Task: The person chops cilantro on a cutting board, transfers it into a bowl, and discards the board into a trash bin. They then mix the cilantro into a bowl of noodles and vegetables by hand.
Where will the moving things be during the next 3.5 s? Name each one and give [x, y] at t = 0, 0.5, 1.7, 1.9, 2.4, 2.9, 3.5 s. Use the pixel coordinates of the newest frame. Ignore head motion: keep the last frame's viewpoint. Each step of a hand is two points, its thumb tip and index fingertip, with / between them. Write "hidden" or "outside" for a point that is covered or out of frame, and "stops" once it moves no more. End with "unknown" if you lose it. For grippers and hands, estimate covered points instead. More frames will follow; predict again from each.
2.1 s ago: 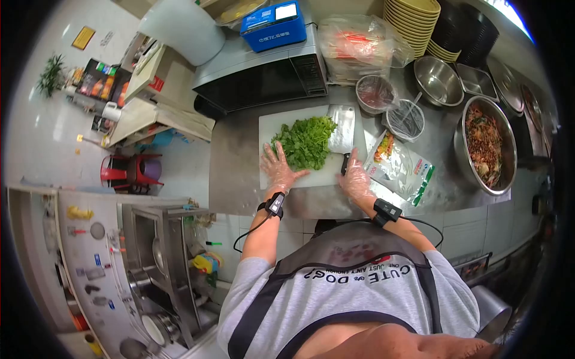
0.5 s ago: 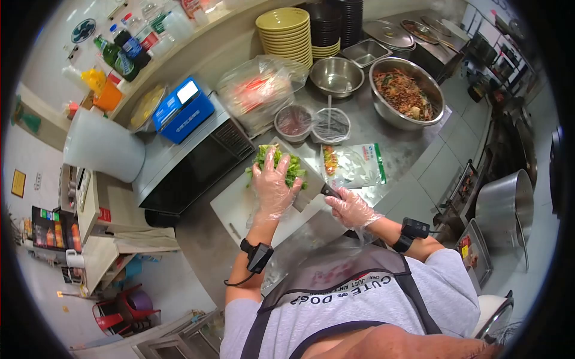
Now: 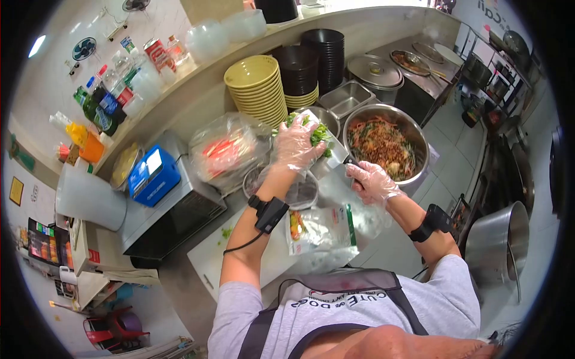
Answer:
chopped cilantro: [310, 134] [317, 122] [307, 132] stops
cleaver with black handle: [331, 150] [325, 104] [318, 168] [247, 230] [229, 246] [266, 249] [237, 271]
left hand: [322, 145]/[316, 123] [316, 111]/[302, 112] [235, 247]/[227, 244] [243, 281]/[213, 283] [247, 276]/[213, 274] [234, 269]/[209, 261] [241, 271]/[216, 269]
right hand: [348, 169]/[352, 177] [340, 122]/[347, 120] [346, 205]/[346, 193] [278, 241]/[278, 232] [262, 248]/[253, 242] [286, 265]/[291, 264] [256, 289]/[262, 287]

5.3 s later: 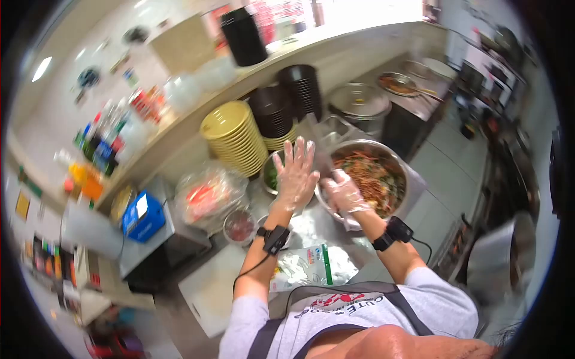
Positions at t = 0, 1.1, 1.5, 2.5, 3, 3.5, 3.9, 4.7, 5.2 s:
cleaver with black handle: [316, 148] [484, 132] [483, 89] [441, 68] hidden hidden hidden hidden hidden
left hand: [317, 171]/[307, 144] [462, 115]/[466, 121] [417, 104]/[422, 105] [466, 136]/[464, 134] [486, 171]/[480, 174] [480, 218]/[475, 214] [447, 288]/[436, 284] outside [199, 335]/[199, 334]
right hand: [325, 187]/[326, 188] [481, 159]/[483, 164] [484, 108]/[485, 113] [445, 82]/[445, 79] [439, 48]/[435, 45] [461, 124]/[459, 127] [443, 216]/[444, 224] [305, 260]/[300, 249] [308, 262]/[307, 258]

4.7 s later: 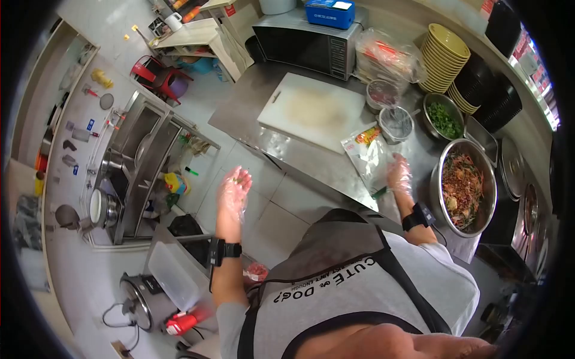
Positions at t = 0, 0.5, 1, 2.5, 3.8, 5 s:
white and green plastic packet: [370, 160] [370, 165] [397, 261] [490, 318] [518, 276] hidden
left hand: [236, 171]/[238, 168] [258, 108]/[258, 108] [329, 128]/[330, 132] [502, 272]/[499, 272] [487, 312]/[485, 314] [487, 322]/[488, 322]
right hand: [388, 164]/[394, 155] [383, 170]/[385, 168] [391, 269]/[399, 263] [488, 320]/[488, 321] [522, 274]/[520, 273] [503, 296]/[499, 297]

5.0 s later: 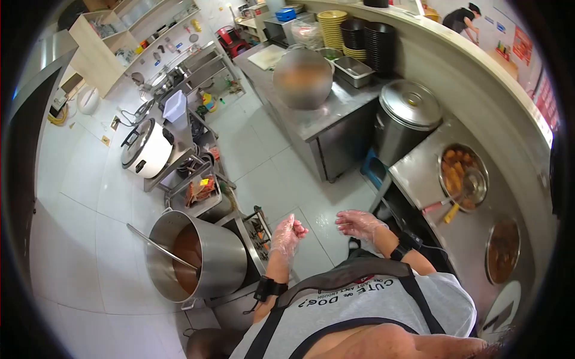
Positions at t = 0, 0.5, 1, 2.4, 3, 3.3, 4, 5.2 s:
white rectangular cutting board: [266, 57] [266, 57] [266, 57] [276, 63] [258, 44] [226, 40] [206, 76] [187, 114]
left hand: [290, 215]/[296, 224] [224, 169]/[232, 173] [199, 123]/[203, 124] [261, 54]/[262, 56] [249, 37]/[248, 39] [214, 30]/[215, 31] [201, 79]/[200, 79] [206, 112]/[207, 118]
right hand: [343, 213]/[339, 216] [259, 126]/[257, 130] [232, 89]/[232, 91] [299, 79]/[304, 82] [279, 54]/[281, 59] [251, 51]/[250, 55] [210, 70]/[211, 72] [193, 111]/[192, 112]

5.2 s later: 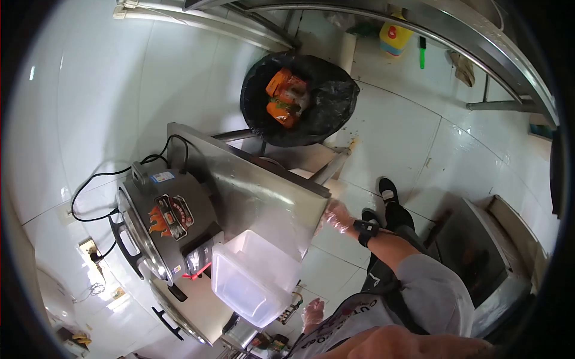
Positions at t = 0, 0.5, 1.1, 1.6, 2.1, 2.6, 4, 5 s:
white rectangular cutting board: [305, 162] [274, 161] [274, 151] hidden hidden hidden hidden hidden
left hand: [322, 302]/[317, 299] [325, 304]/[323, 303] [325, 297]/[323, 293] [331, 275]/[332, 280] [360, 308]/[358, 303] outside outside outside
right hand: [320, 212]/[316, 204] [307, 205]/[304, 197] [326, 215]/[324, 208] [372, 234]/[369, 234] outside outside outside outside

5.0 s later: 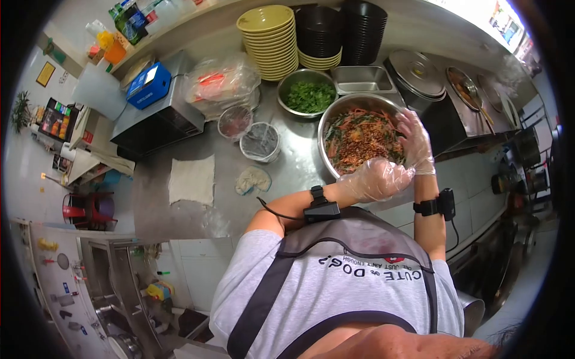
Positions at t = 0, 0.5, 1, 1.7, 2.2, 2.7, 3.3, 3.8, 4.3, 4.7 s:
large steel mixing bowl: [364, 139] [367, 147] [364, 157] stops
noodle and vegetable salad: [363, 140] [364, 151] [362, 161] [363, 154] [363, 160] [369, 153] [361, 157] stops
left hand: [399, 178]/[405, 172] [341, 160]/[337, 157] [303, 127]/[302, 124] [325, 117]/[323, 114] [339, 139]/[328, 152] [361, 139]/[349, 128] [343, 164]/[342, 145] [349, 172]/[341, 150] [348, 147]/[348, 143] [349, 149]/[344, 140]
right hand: [413, 115]/[403, 111] [416, 145]/[416, 140] [413, 146]/[413, 140] [398, 151]/[402, 130] [386, 148]/[380, 162] [382, 146]/[382, 138] [376, 170]/[377, 158] [372, 167]/[368, 153] [383, 152]/[373, 136] [374, 172]/[372, 158]

